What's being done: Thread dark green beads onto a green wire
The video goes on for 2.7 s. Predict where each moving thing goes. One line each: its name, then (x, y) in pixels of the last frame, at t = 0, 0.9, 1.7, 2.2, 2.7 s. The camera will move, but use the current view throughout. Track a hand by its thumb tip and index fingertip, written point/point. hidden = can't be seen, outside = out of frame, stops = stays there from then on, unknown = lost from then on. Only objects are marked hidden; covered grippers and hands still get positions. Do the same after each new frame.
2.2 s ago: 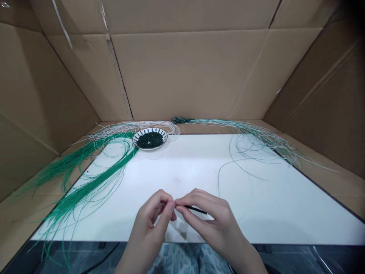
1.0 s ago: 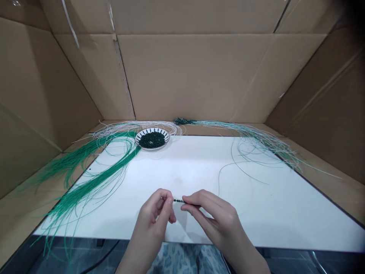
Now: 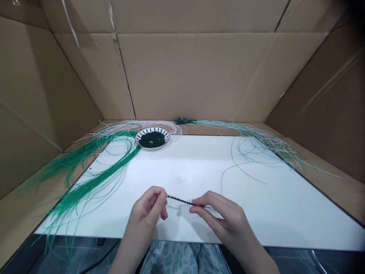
wire strand threaded with dark green beads: (181, 201) (193, 208) (183, 221) (190, 218) (193, 202)
left hand: (166, 190)/(167, 203) (176, 197)/(176, 208) (186, 223)/(187, 219) (191, 219)/(186, 227) (181, 204)/(179, 209)
right hand: (194, 207)/(194, 210) (181, 208)/(178, 208) (189, 216)/(179, 224) (189, 221)/(180, 222) (205, 214)/(200, 192)

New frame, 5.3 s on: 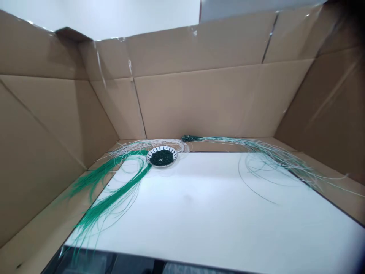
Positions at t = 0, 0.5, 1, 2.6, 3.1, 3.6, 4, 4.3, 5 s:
thin green wire: hidden hidden hidden hidden hidden hidden (161, 230) (152, 229) (180, 219)

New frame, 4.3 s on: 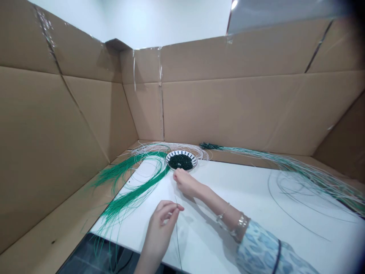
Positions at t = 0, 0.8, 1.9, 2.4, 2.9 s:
thin green wire: (177, 236) (204, 232) (259, 203) (243, 242) outside
thin white wire: hidden (202, 180) (260, 197) (239, 235) outside
left hand: (181, 208)/(184, 214) (205, 182)/(201, 175) (216, 189)/(217, 178) (212, 196)/(212, 187) outside/(249, 254)
right hand: (170, 181)/(169, 175) (202, 181)/(198, 177) unknown

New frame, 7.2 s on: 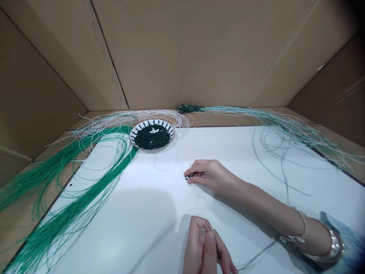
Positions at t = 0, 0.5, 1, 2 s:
thin green wire: hidden hidden (258, 247) outside
thin white wire: hidden hidden (258, 246) outside
pinch of dark green beads: (188, 177) (196, 173) (201, 170) (258, 242)
right hand: (189, 182)/(184, 179) (194, 173)/(191, 169) (197, 168)/(195, 163) (255, 246)/(238, 220)

